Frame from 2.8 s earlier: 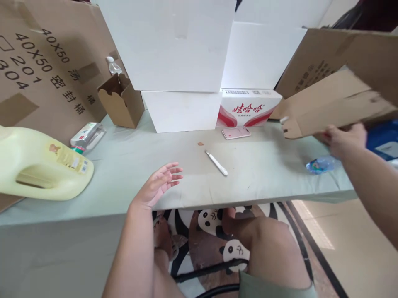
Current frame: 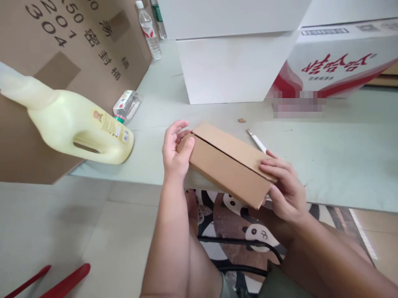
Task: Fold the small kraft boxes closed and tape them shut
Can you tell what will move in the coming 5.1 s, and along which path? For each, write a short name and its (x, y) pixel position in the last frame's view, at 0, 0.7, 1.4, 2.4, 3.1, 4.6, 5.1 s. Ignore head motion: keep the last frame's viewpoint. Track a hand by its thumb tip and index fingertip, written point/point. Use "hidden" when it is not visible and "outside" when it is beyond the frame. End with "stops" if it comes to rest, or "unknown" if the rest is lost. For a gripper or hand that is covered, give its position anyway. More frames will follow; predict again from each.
small kraft box: (229, 164) (232, 134) (249, 143) (231, 159) (232, 160) (248, 145) (251, 146)
white utility knife: (259, 143) (259, 143) (259, 143) hidden (294, 192) (261, 148) (261, 148)
left hand: (195, 138)/(186, 122) (179, 139)/(184, 137) (206, 138)/(202, 136) (201, 141)/(198, 131) (202, 140)/(199, 130) (183, 134)/(187, 142) (187, 139)/(195, 139)
right hand: (268, 183)/(261, 166) (263, 181)/(256, 148) (270, 177)/(263, 170) unknown

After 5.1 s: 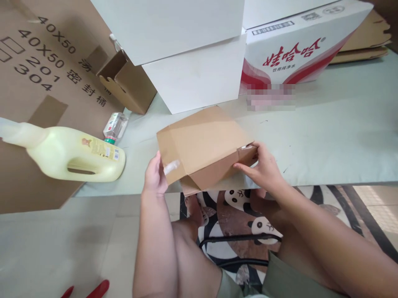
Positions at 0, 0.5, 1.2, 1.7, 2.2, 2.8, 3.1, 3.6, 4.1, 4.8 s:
small kraft box: (205, 149) (206, 152) (190, 144) (382, 84) outside (322, 61) stops
small kraft box: (128, 84) (128, 84) (128, 84) (128, 84) (128, 84) (128, 84) (128, 84) (133, 93) (190, 170) (210, 155)
left hand: (160, 150)/(171, 149) (168, 153)/(172, 148) (157, 150)/(160, 147) (146, 151)/(159, 148) (150, 147)/(162, 146) (112, 169)/(123, 172) (106, 174)/(113, 183) (98, 177)/(106, 182) (101, 175)/(123, 158) (146, 156)/(167, 147)
right hand: (234, 164)/(246, 148) (255, 144)/(251, 146) (249, 148)/(252, 141) (397, 128)/outside outside (205, 116)/(206, 113) (146, 122)/(140, 112) (125, 105)/(128, 103) (206, 166)/(202, 157) (251, 139)/(243, 140)

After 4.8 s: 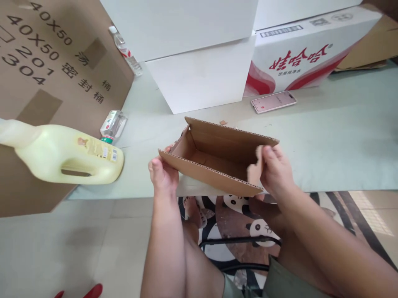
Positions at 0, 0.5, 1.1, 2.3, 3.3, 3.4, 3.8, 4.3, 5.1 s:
small kraft box: (215, 159) (218, 165) (201, 152) (210, 154) (209, 154) (209, 154) (211, 154) (207, 154) (201, 148)
white utility knife: (243, 146) (243, 146) (243, 146) (243, 146) (265, 205) (262, 204) (256, 202) (290, 183) hidden
left hand: (151, 160)/(172, 150) (174, 151)/(168, 143) (156, 152)/(158, 147) (191, 156)/(192, 143) (192, 156)/(193, 142) (192, 156)/(194, 143) (193, 156)/(195, 142) (186, 156)/(187, 142) (166, 154)/(163, 151)
right hand: (262, 145)/(252, 145) (264, 162)/(247, 160) (258, 150)/(246, 144) (251, 157)/(238, 153) (258, 207)/(245, 207) (258, 203)/(244, 209) (250, 202)/(241, 206) (276, 192)/(269, 188) (232, 171)/(230, 148)

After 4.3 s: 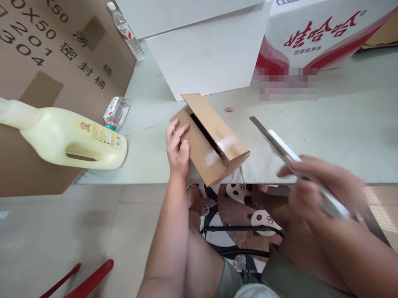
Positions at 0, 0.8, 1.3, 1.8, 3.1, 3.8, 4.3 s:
small kraft box: (210, 139) (204, 133) (211, 134) (215, 153) outside (354, 47) (354, 47)
white utility knife: (300, 168) hidden hidden hidden (247, 132) stops
left hand: (187, 141)/(189, 127) (167, 140)/(165, 137) (169, 138)/(171, 133) (175, 143)/(176, 145) (199, 141)/(197, 140) (154, 140)/(168, 137) (113, 161)/(116, 142)
right hand: (282, 178)/(276, 173) (235, 158)/(234, 134) (248, 145)/(249, 140) (271, 137)/(269, 142) outside (186, 136)/(183, 127) (111, 165)/(111, 154)

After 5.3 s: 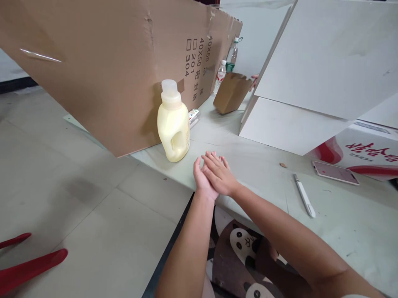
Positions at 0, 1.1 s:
small kraft box: (232, 93) (212, 97)
left hand: (199, 156)/(212, 148) (206, 156)/(212, 157)
right hand: (203, 168)/(201, 157) (215, 106)/(217, 99)

